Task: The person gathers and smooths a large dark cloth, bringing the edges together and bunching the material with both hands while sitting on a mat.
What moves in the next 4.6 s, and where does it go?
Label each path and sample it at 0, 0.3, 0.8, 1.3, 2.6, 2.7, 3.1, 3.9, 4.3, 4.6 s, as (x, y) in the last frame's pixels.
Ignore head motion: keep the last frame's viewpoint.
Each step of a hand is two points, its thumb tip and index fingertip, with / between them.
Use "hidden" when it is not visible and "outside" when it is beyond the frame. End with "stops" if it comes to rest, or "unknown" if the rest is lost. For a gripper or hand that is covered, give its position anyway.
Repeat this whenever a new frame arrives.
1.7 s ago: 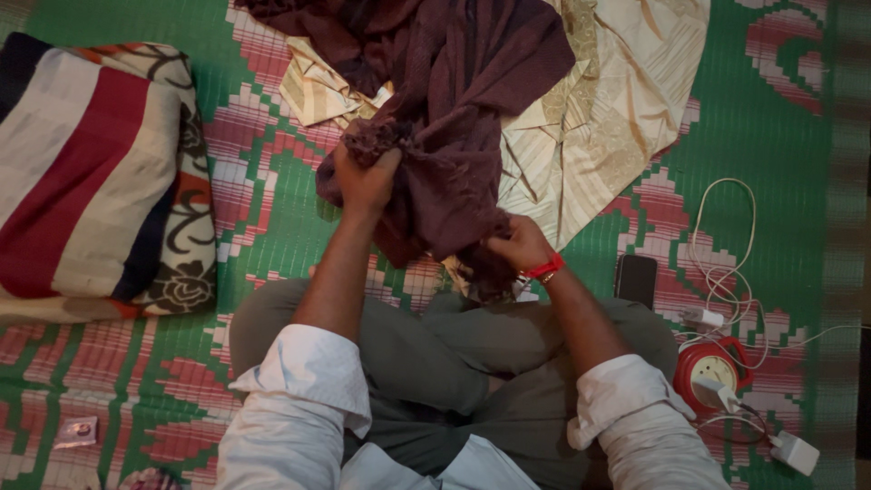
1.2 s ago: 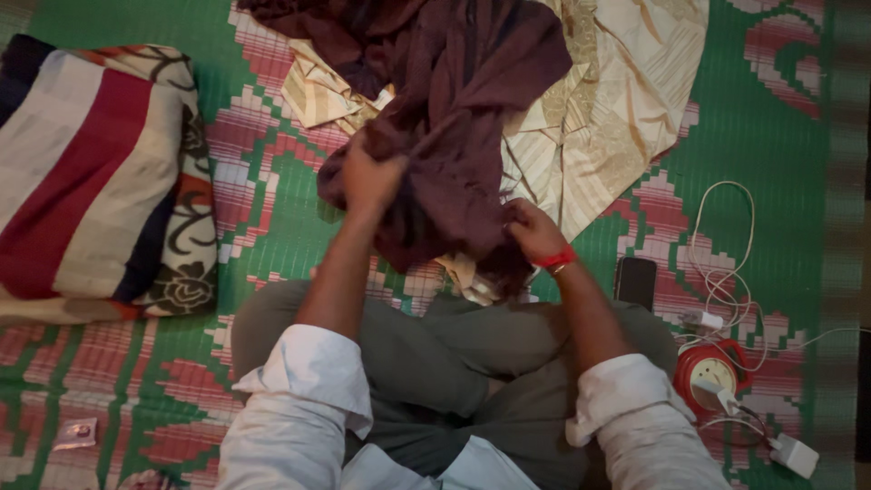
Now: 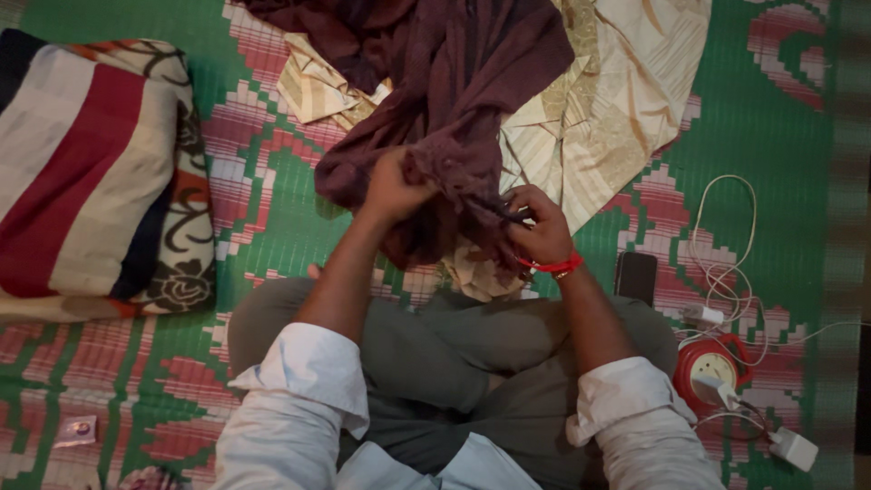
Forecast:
left hand: (438, 182)/(432, 157) (433, 171)/(428, 149) (419, 164)/(415, 149) (392, 153)/(382, 127) (387, 155)/(380, 130) (390, 153)/(382, 131) (374, 150)/(362, 121) (367, 145)/(359, 122) (354, 138)/(340, 119) (357, 137)/(344, 121)
right hand: (511, 226)/(513, 210) (522, 202)/(525, 193) (491, 242)/(494, 226) (508, 243)/(511, 217) (566, 194)/(571, 184) (567, 194)/(570, 183) (603, 187)/(606, 175) (513, 241)/(517, 211) (597, 184)/(602, 175) (577, 201)/(576, 176)

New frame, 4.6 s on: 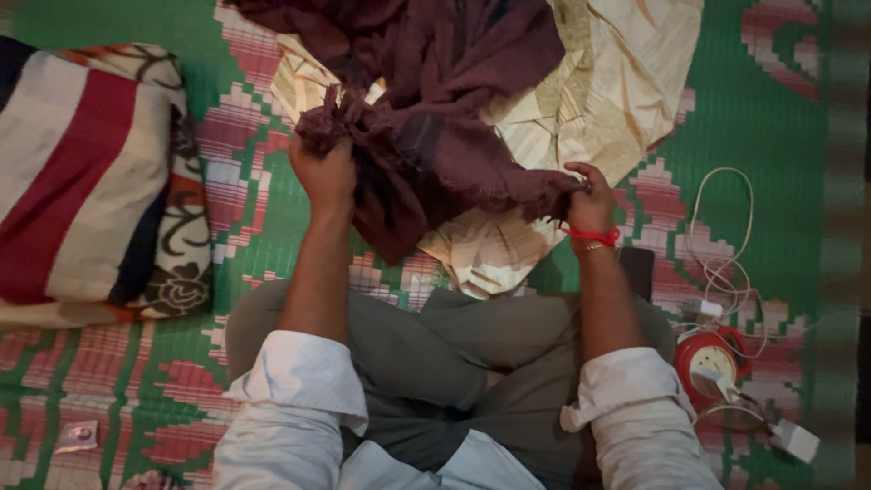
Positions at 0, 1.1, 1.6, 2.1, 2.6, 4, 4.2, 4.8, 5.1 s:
dark maroon fringed shawl: (435, 95) (434, 94) (441, 102) (444, 111) (442, 110) (431, 105) stops
left hand: (344, 130)/(330, 114) (351, 129)/(339, 112) (411, 208)/(417, 172) (372, 126)/(376, 133) (377, 144)/(405, 169) (439, 201)/(443, 183) (427, 194)/(431, 182) (447, 230)/(463, 233) (471, 236)/(497, 220)
right hand: (571, 190)/(569, 166) (568, 198)/(563, 162) (606, 168)/(613, 154) (622, 171)/(615, 163) (554, 179)/(557, 176) (487, 223)/(486, 206) (478, 231)/(489, 219) (513, 191)/(510, 183) (502, 201)/(519, 160)

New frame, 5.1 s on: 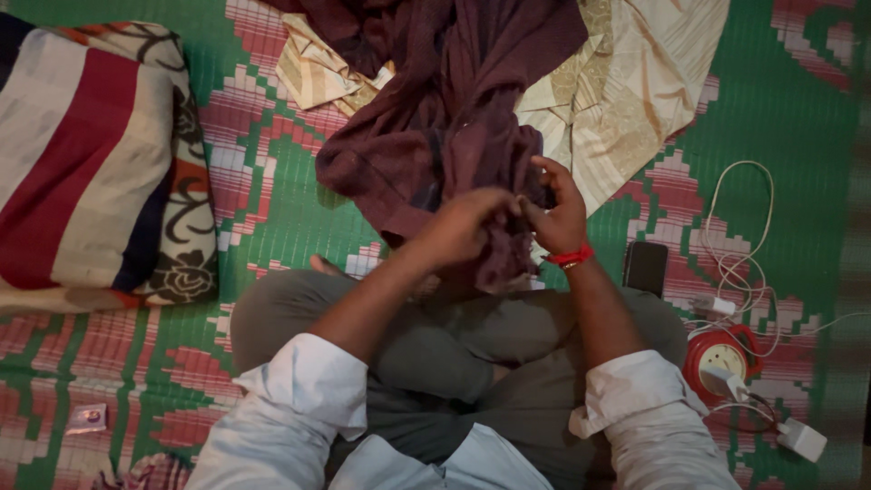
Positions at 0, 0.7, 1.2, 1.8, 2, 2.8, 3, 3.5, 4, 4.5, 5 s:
dark maroon fringed shawl: (452, 103) (447, 107) (445, 105) (445, 102) (443, 104) (443, 60) (451, 42) (447, 49) (443, 48) (444, 66) (450, 66)
left hand: (484, 234)/(510, 219) (483, 214)/(491, 205) (480, 225)/(495, 208) (485, 242)/(503, 226) (492, 253)/(506, 242) (480, 251)/(483, 240) (477, 245)/(473, 221) (407, 187)/(404, 185) (429, 164)/(403, 148) (375, 152)/(376, 129) (473, 256)/(478, 213)
right hand: (516, 200)/(536, 159) (506, 232)/(509, 201) (508, 230)/(515, 207) (505, 231)/(496, 201) (508, 238)/(495, 206) (511, 238)/(509, 228) (507, 239)/(503, 231) (514, 257)/(515, 249) (509, 292)/(496, 288) (510, 268)/(504, 261) (526, 229)/(537, 218)

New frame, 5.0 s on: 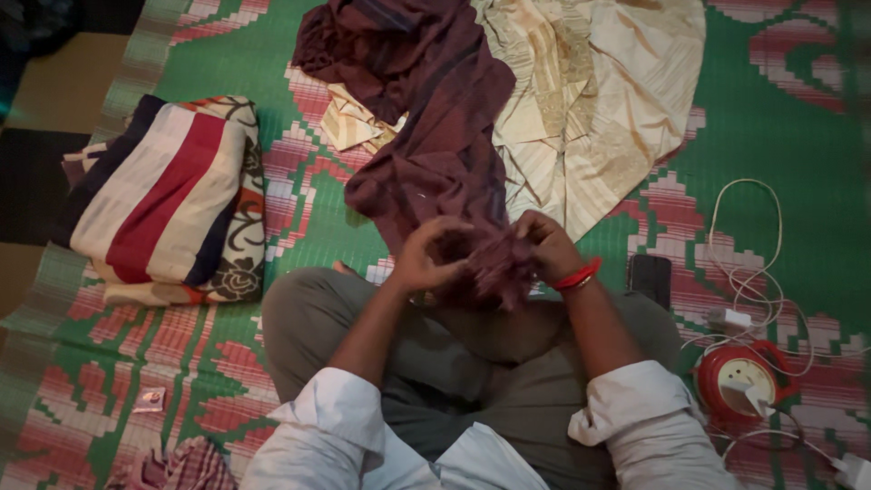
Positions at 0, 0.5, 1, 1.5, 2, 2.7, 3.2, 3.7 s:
left hand: (465, 265)/(464, 227) (478, 247)/(471, 232) (443, 243)/(450, 218) (387, 146)/(381, 151) (460, 206)/(453, 201) (464, 244)/(467, 238) (367, 211)/(375, 207) (360, 227)/(339, 209)
right hand: (518, 248)/(524, 237) (584, 222)/(569, 215) (562, 224)/(561, 226) (534, 243)/(534, 237) (557, 229)/(544, 229) (522, 250)/(529, 237) (585, 201)/(575, 195) (553, 215)/(600, 200)

